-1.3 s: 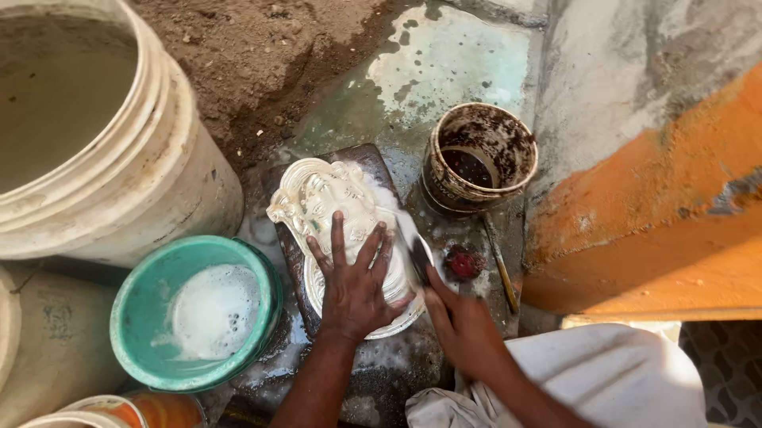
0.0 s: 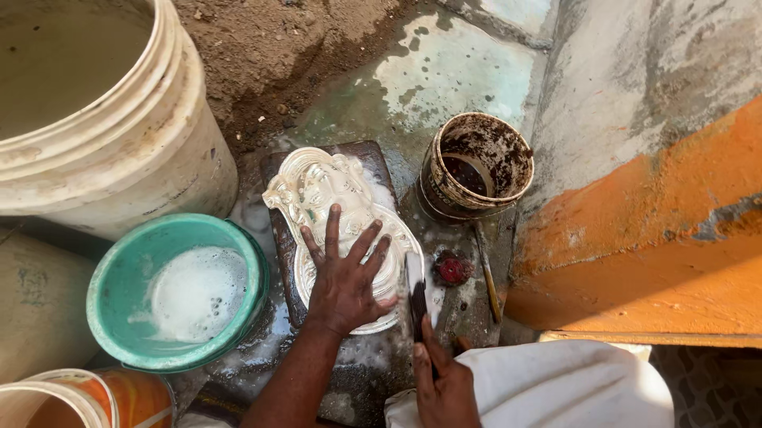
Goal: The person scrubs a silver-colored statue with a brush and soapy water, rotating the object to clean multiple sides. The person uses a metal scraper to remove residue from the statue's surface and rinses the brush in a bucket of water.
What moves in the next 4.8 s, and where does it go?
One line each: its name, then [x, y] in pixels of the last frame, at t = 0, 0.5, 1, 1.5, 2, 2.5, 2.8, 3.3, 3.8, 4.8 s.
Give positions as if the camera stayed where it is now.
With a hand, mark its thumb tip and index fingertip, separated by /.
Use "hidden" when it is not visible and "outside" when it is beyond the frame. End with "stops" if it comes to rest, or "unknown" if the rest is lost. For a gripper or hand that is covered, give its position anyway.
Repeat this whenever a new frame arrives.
silver statue: [343, 238] [340, 237] [338, 238] [336, 237] [325, 233] [311, 206] [324, 202] [313, 183] [312, 181] [318, 177]
black-handled scrub brush: [417, 303] [397, 224] [419, 298] [467, 276] [467, 275] [396, 269] [351, 208] [348, 238] [340, 219] [353, 209]
left hand: [390, 302]/[384, 236] [389, 307]/[382, 245] [388, 300]/[379, 237] [359, 319]/[353, 325] [306, 246]/[267, 240] [280, 146]/[268, 120] [277, 116]/[272, 91] [255, 84]/[258, 72] [257, 84]/[259, 93] [270, 75]/[264, 76]
right hand: [422, 311]/[426, 284] [405, 284]/[409, 264] [430, 335]/[431, 298] [461, 326]/[475, 279] [464, 329]/[482, 283] [400, 324]/[415, 276] [369, 270]/[367, 238] [355, 251]/[355, 218] [356, 248]/[361, 209] [362, 258]/[363, 216]

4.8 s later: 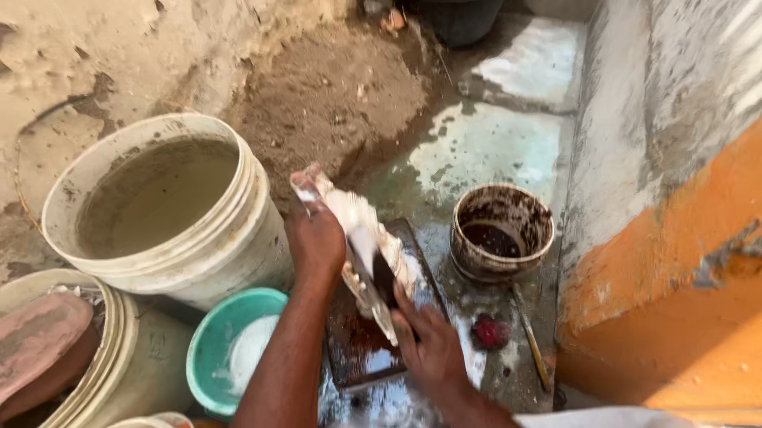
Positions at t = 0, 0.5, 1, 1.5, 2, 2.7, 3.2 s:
silver statue: [357, 247] [341, 259] [347, 255] [343, 271] [356, 297] [343, 281] [339, 279]
black-handled scrub brush: [380, 273] [376, 244] [366, 263] [345, 211] [376, 298] [378, 238] [392, 316]
left hand: [306, 180]/[306, 178] [307, 207]/[298, 190] [323, 229]/[317, 209] [328, 268]/[297, 218] [337, 287]/[319, 269] [349, 313]/[344, 284] [317, 283]/[309, 263]
right hand: [390, 316]/[390, 279] [382, 283]/[386, 255] [378, 311]/[386, 274] [376, 303]/[382, 263] [404, 336]/[406, 296] [398, 319]/[401, 281] [416, 364]/[420, 321]

